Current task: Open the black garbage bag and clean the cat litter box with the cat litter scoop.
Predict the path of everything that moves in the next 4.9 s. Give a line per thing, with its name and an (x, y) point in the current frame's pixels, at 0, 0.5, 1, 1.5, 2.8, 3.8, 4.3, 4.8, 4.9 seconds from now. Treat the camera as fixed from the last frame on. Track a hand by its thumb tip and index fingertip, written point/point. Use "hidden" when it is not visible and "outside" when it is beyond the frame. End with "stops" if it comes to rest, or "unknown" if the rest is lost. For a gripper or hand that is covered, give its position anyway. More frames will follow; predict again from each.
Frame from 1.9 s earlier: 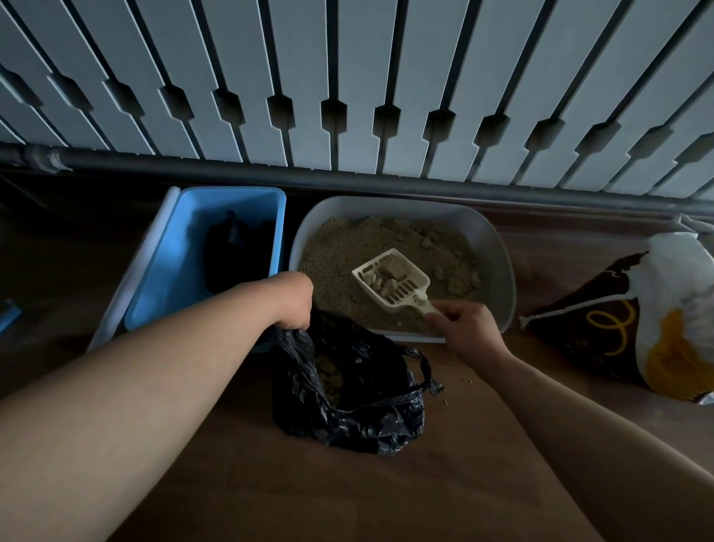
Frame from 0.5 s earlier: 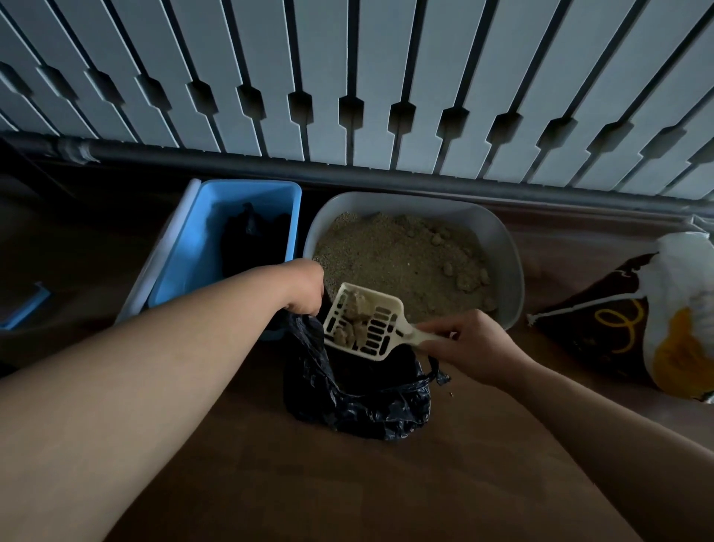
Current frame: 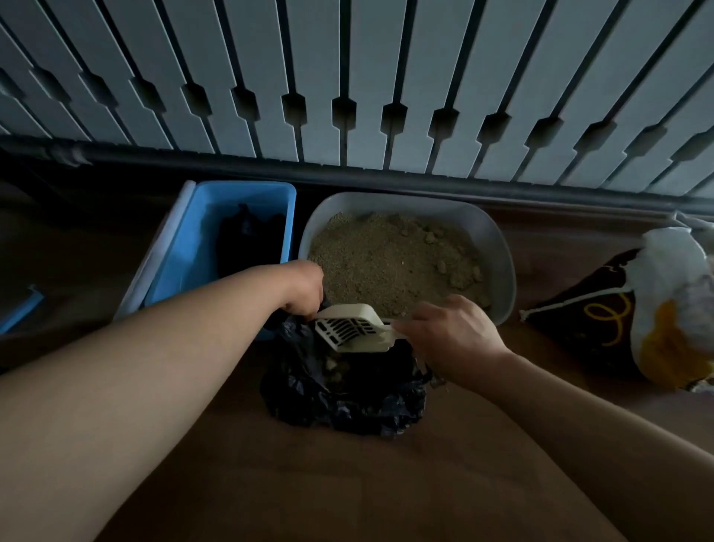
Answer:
cream slotted litter scoop: (361, 330) (432, 284) (416, 297) (385, 299) (395, 283) (364, 345) (373, 317) (439, 298) (445, 305)
open black garbage bag: (344, 380) (349, 369) (351, 368) (350, 369) (348, 368) (344, 385) (346, 376) (353, 369) (354, 368)
left hand: (310, 312)/(315, 303) (311, 316)/(313, 302) (317, 310)/(318, 299) (315, 309)/(317, 298) (307, 311)/(311, 300) (307, 309)/(310, 297) (311, 310)/(311, 291) (330, 303)/(335, 291) (333, 301)/(339, 290)
right hand: (413, 346)/(398, 334) (462, 284)/(463, 283) (440, 297)/(445, 294) (397, 302)/(398, 307) (421, 298)/(421, 300) (405, 345)/(394, 334) (417, 331)/(409, 316) (463, 318)/(461, 318) (466, 310)/(462, 312)

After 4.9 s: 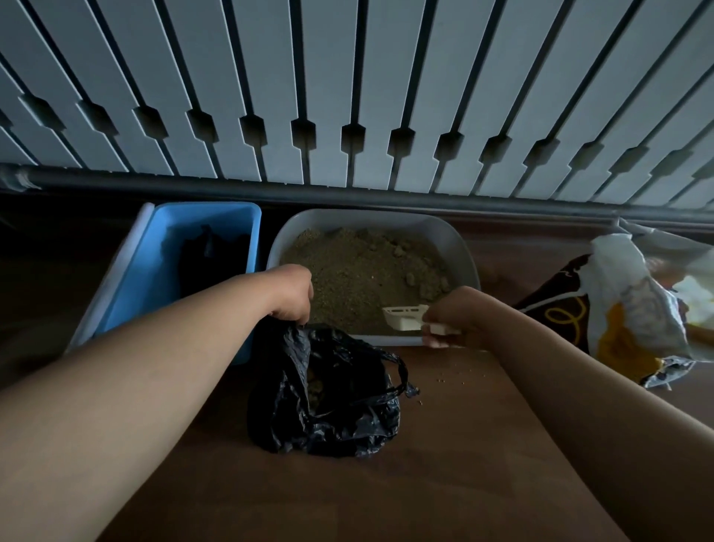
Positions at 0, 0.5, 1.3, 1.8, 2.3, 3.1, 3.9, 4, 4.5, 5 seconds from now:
cream slotted litter scoop: (412, 318) (424, 299) (425, 277) (429, 282) (419, 313) (399, 278) (390, 284) (392, 288) (383, 298) (369, 305)
left hand: (301, 321)/(306, 309) (316, 316)/(324, 294) (317, 316)/(324, 296) (316, 320)/(324, 300) (314, 318)/(322, 302) (309, 317)/(318, 299) (304, 325)/(299, 316) (294, 328)/(290, 311) (274, 344)/(262, 327) (262, 328)/(253, 338)
right hand: (432, 323)/(429, 325) (433, 310)/(433, 311) (429, 288)/(436, 278) (444, 301)/(448, 290) (445, 315)/(448, 317) (402, 289)/(409, 281) (411, 315)/(410, 297) (412, 319)/(411, 301) (405, 328)/(405, 308) (397, 333)/(389, 318)

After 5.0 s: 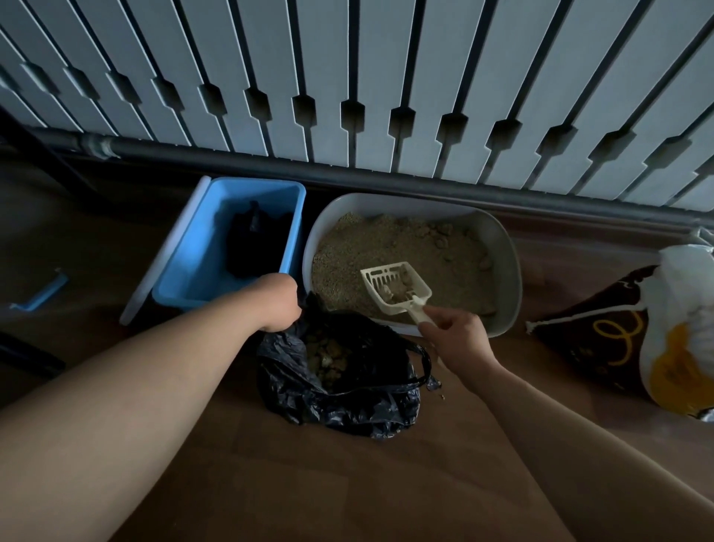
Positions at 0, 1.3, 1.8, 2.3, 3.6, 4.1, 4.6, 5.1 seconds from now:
cream slotted litter scoop: (400, 293) (343, 329) (409, 262) (411, 227) (463, 244) (471, 261) (489, 302) (469, 300)
left hand: (295, 302)/(286, 310) (289, 284)/(282, 293) (315, 265)/(310, 272) (347, 265)/(333, 270) (358, 287)/(349, 298) (357, 287)/(344, 293) (358, 285)/(353, 289) (356, 285)/(348, 289)
right hand: (425, 324)/(420, 308) (409, 366)/(380, 350) (443, 303)/(435, 282) (444, 250)/(427, 232) (475, 270)/(475, 258) (492, 280)/(488, 279) (512, 301)/(503, 304) (485, 306)/(489, 311)

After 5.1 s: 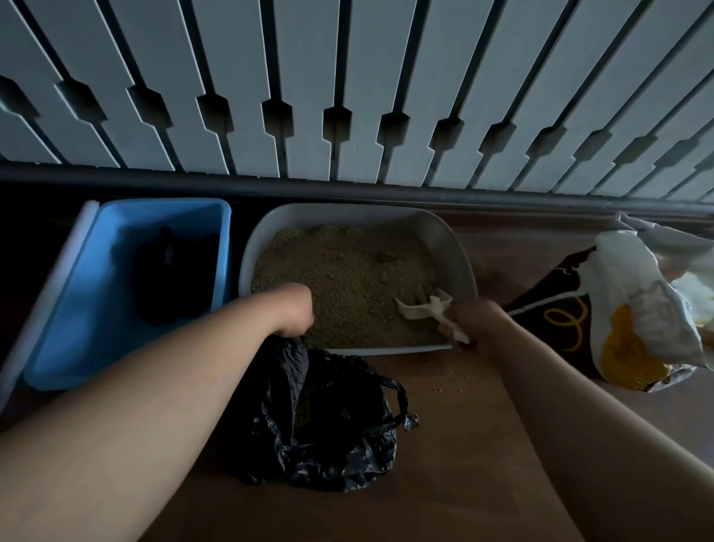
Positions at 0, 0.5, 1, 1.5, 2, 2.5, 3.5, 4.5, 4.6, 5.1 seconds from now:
cream slotted litter scoop: (430, 310) (412, 282) (390, 271) (387, 292) (374, 299) (349, 310) (314, 361) (334, 324) (332, 321) (386, 296)
open black garbage bag: (314, 416) (313, 419) (312, 417) (310, 416) (308, 415) (306, 416) (299, 428) (328, 436) (321, 431) (364, 412)
left hand: (307, 311)/(298, 317) (308, 316)/(296, 325) (298, 307)/(289, 313) (288, 303)/(278, 308) (276, 300)/(268, 305) (264, 298)/(254, 309) (246, 305)/(240, 313) (270, 350)/(268, 369) (284, 363)/(258, 381) (305, 379)/(293, 378)
right hand: (447, 314)/(450, 317) (424, 291)/(413, 306) (411, 294)/(405, 308) (410, 312)/(410, 343) (401, 320)/(406, 355) (387, 330)/(400, 368) (368, 371)/(374, 364) (366, 396)/(376, 383) (369, 396)/(374, 382) (437, 370)/(438, 369)

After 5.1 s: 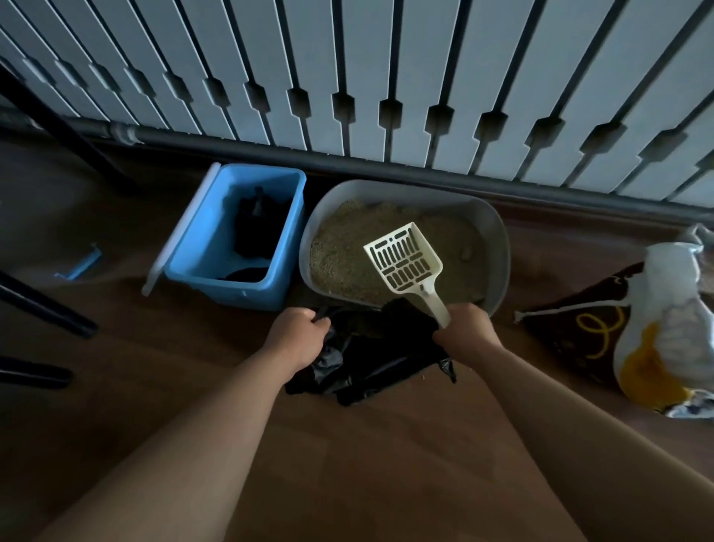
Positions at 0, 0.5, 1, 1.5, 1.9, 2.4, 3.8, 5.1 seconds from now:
cream slotted litter scoop: (409, 266) (474, 274) (465, 297) (457, 291) (447, 290) (467, 264) (470, 269) (428, 229)
open black garbage bag: (368, 351) (408, 363) (407, 361) (402, 361) (400, 362) (397, 359) (400, 361) (380, 354)
left hand: (326, 312)/(321, 312) (358, 299)/(352, 314) (368, 288)/(361, 284) (360, 288)/(357, 300) (359, 287)/(356, 303) (353, 279)/(350, 292) (352, 280)/(350, 297) (338, 273)/(336, 289)
right hand: (440, 337)/(441, 336) (504, 304)/(509, 305) (492, 284)/(498, 288) (471, 274)/(473, 284) (469, 303)/(468, 300) (483, 285)/(482, 286) (491, 294)/(491, 297) (429, 258)/(423, 262)

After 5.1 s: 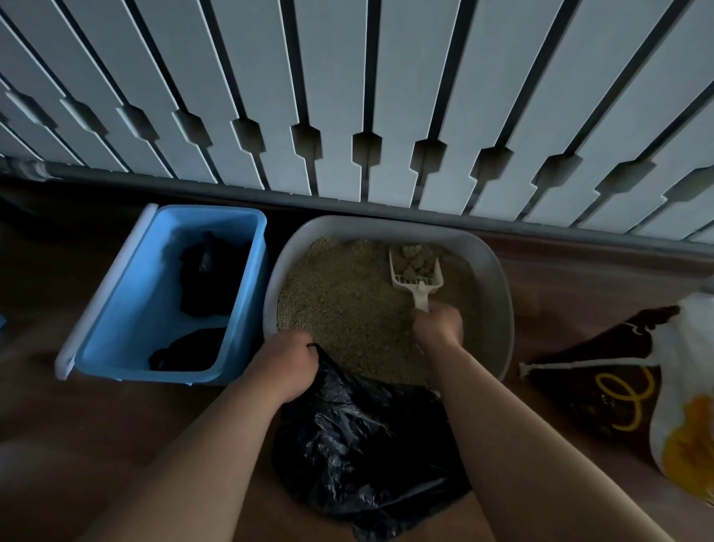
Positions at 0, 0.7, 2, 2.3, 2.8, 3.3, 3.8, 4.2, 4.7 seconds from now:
cream slotted litter scoop: (416, 275) (453, 314) (425, 326) (425, 326) (426, 345) (426, 349) (404, 348) (396, 412) (395, 408)
open black garbage bag: (370, 447) (389, 454) (389, 456) (396, 467) (397, 476) (391, 466) (392, 465) (393, 478) (395, 484)
left hand: (312, 341)/(310, 362) (315, 351)/(314, 367) (335, 353)/(325, 352) (368, 418)/(321, 349) (299, 410)/(332, 417) (304, 433)/(301, 387) (311, 453)/(308, 364) (318, 459)/(312, 361) (325, 465)/(312, 362)
right hand: (419, 310)/(413, 313) (480, 351)/(478, 361) (447, 366)/(439, 371) (451, 374)/(440, 372) (456, 386)/(445, 384) (457, 392)/(445, 384) (454, 399)/(437, 380) (469, 446)/(442, 419) (465, 407)/(440, 397)

